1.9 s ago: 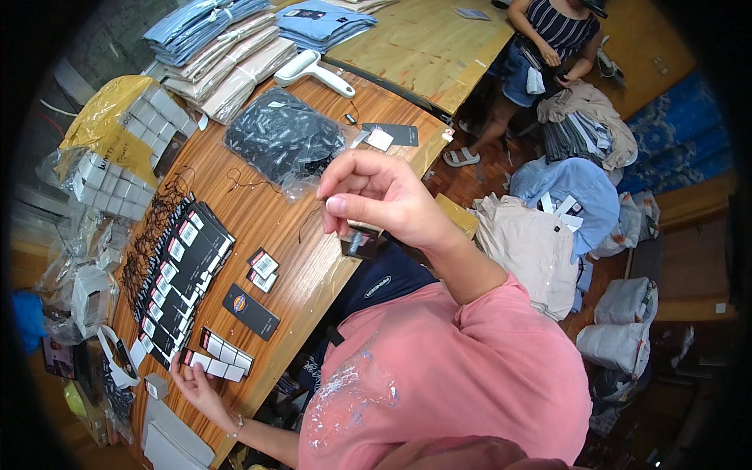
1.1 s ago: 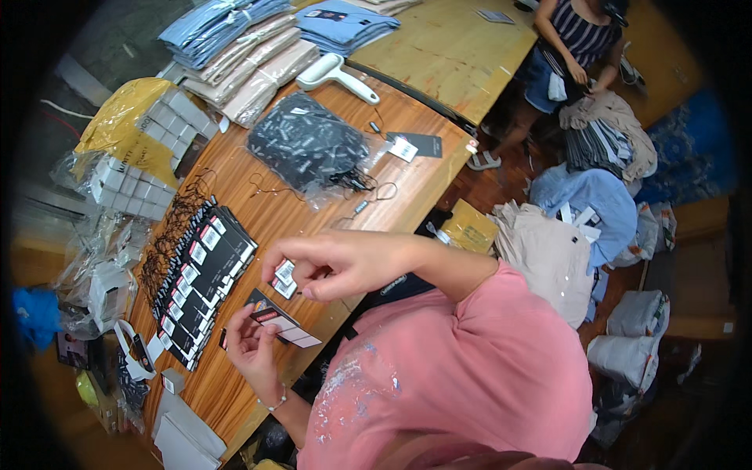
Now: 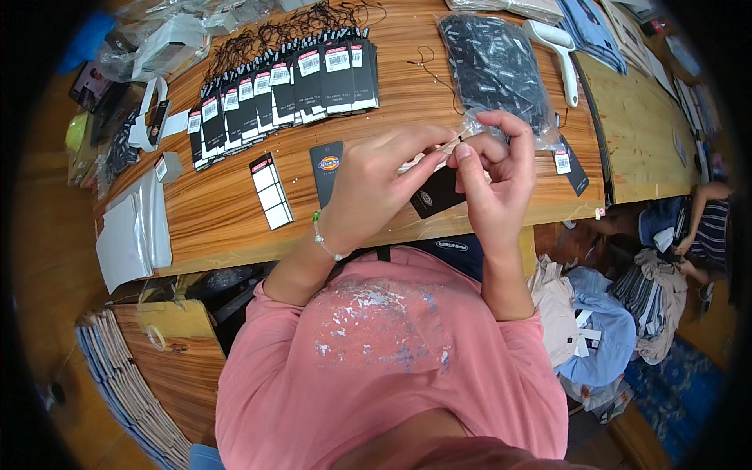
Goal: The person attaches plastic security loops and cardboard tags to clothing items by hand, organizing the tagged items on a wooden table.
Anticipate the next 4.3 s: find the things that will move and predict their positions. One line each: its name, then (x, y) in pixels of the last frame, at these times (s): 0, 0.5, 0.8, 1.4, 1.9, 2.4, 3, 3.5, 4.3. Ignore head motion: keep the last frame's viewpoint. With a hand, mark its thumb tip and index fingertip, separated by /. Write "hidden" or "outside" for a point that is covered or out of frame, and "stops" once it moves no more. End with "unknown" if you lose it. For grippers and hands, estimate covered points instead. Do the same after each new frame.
black hang tag set with barcode label and cord: (437, 193) (438, 199) (430, 205) (442, 206) (449, 205) (443, 210) (466, 176) (472, 172) (456, 181)
long white tag with red and black header: (425, 159) (439, 167) (440, 166) (429, 152) (420, 142) (415, 136) (440, 148) (442, 144) hidden
left hand: (439, 157)/(444, 136) (442, 172)/(449, 148) (445, 175)/(451, 150) (443, 181)/(459, 166) (446, 184)/(466, 171) (439, 193)/(459, 185) (421, 162)/(437, 159) (459, 161)/(457, 145) (468, 185)/(466, 162)
right hand: (462, 149)/(478, 120) (466, 156)/(480, 132) (467, 155)/(479, 129) (472, 169)/(486, 146) (476, 171)/(480, 144) (497, 153)/(495, 149) (567, 157)/(560, 145) (538, 146)/(528, 136) (581, 134)/(573, 120)

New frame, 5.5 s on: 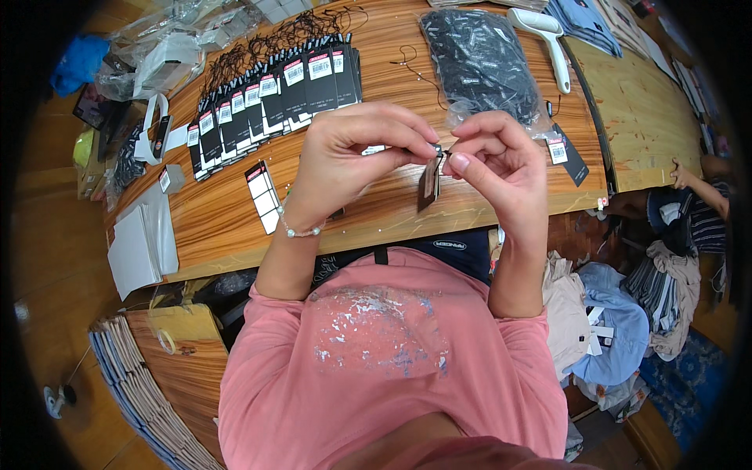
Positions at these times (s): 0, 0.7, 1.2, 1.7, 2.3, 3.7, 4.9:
black hang tag set with barcode label and cord: (430, 184) (432, 180) (448, 193) (443, 212) hidden (447, 165) (371, 241)
left hand: (413, 157)/(424, 151) (423, 160)/(434, 156) (409, 164)/(424, 156) (401, 187)/(418, 182) (405, 191)/(413, 188) (446, 158)/(453, 150) (370, 221)/(369, 225)
right hand: (458, 157)/(456, 131) (459, 160)/(467, 132) (445, 172)/(452, 143) (427, 200)/(436, 168) (423, 204)/(413, 161) (465, 157)/(470, 141) (385, 230)/(400, 218)

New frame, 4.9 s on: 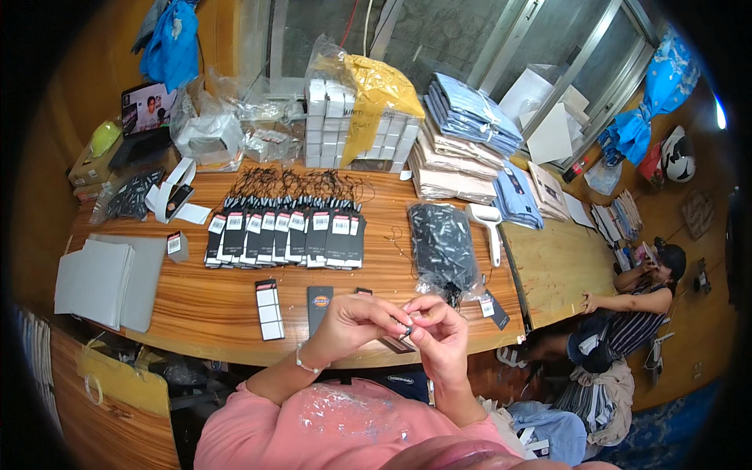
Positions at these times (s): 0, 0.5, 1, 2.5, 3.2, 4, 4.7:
black hang tag set with barcode label and cord: (398, 342) (373, 360) (406, 377) (367, 267) (345, 253) (309, 227) (317, 231)
left hand: (395, 332)/(401, 332) (383, 342)/(390, 340) (418, 355)/(422, 357) (351, 182)/(360, 179) (328, 173)/(335, 166) (305, 169)/(312, 163) (319, 178)/(326, 176)
right hand: (410, 335)/(419, 329) (398, 344)/(409, 336) (436, 358)/(439, 345) (366, 237)/(362, 218) (347, 223)/(348, 205) (318, 213)/(320, 198) (324, 219)/(326, 206)

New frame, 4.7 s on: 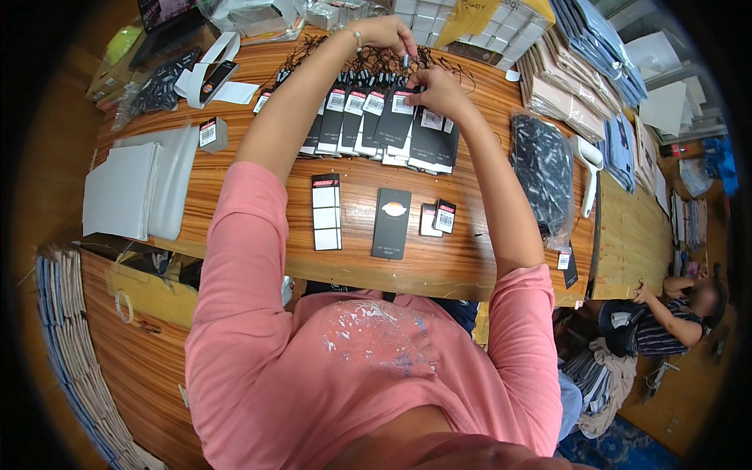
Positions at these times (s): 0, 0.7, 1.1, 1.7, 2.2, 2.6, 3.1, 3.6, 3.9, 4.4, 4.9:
black hang tag set with barcode label and cord: (396, 117) (391, 115) (369, 111) (360, 117) stops
black Dickies logo tag: (391, 223) (391, 223) (391, 223) (391, 223) (391, 223) (391, 223) (391, 223) (391, 223) (392, 223) (433, 256) (446, 251)
small barcode tag with red stripe: (444, 216) (444, 216) (444, 216) (444, 216) (444, 216) (444, 216) (444, 216) (446, 212) (448, 214) (442, 246) (450, 239)
left hand: (402, 53)/(411, 52) (394, 49)/(402, 48) (375, 34)/(382, 31) (368, 45)/(374, 42) (377, 51)/(384, 45) (355, 49)/(365, 18) (384, 221)/(383, 182) (385, 221)/(384, 185) (385, 214)/(385, 185) (422, 241)/(424, 215) (437, 233)/(441, 210)
right hand: (405, 103)/(409, 88) (402, 102)/(406, 87) (379, 98)/(383, 80) (375, 99)/(379, 82) (453, 112)/(454, 104) (575, 256)/(580, 239) (445, 220)/(453, 198) (445, 213)/(448, 194) (446, 210)/(446, 196) (438, 249)/(456, 220) (482, 237)/(484, 235)

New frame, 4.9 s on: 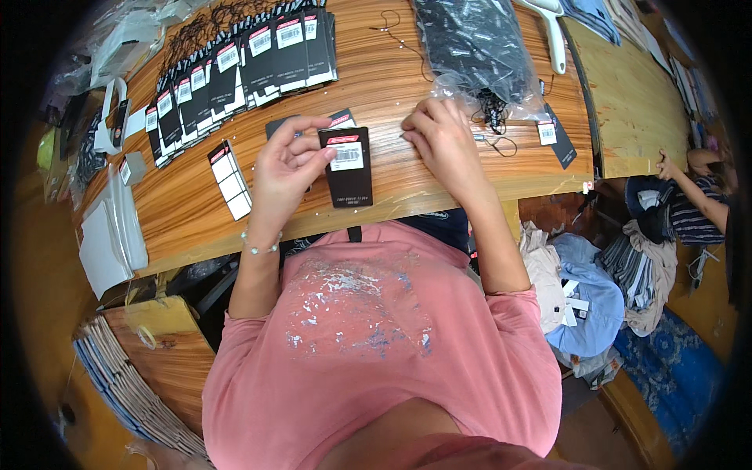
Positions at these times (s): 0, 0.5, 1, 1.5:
black cord loop with plastic seal: (477, 137) (390, 142) stops
left hand: (332, 152)/(328, 124) (339, 148)/(335, 124) (339, 154)/(335, 129) (346, 156)/(344, 131)
right hand: (412, 133)/(415, 129) (376, 141)/(377, 130) (365, 141)/(373, 129) (369, 140)/(379, 129)

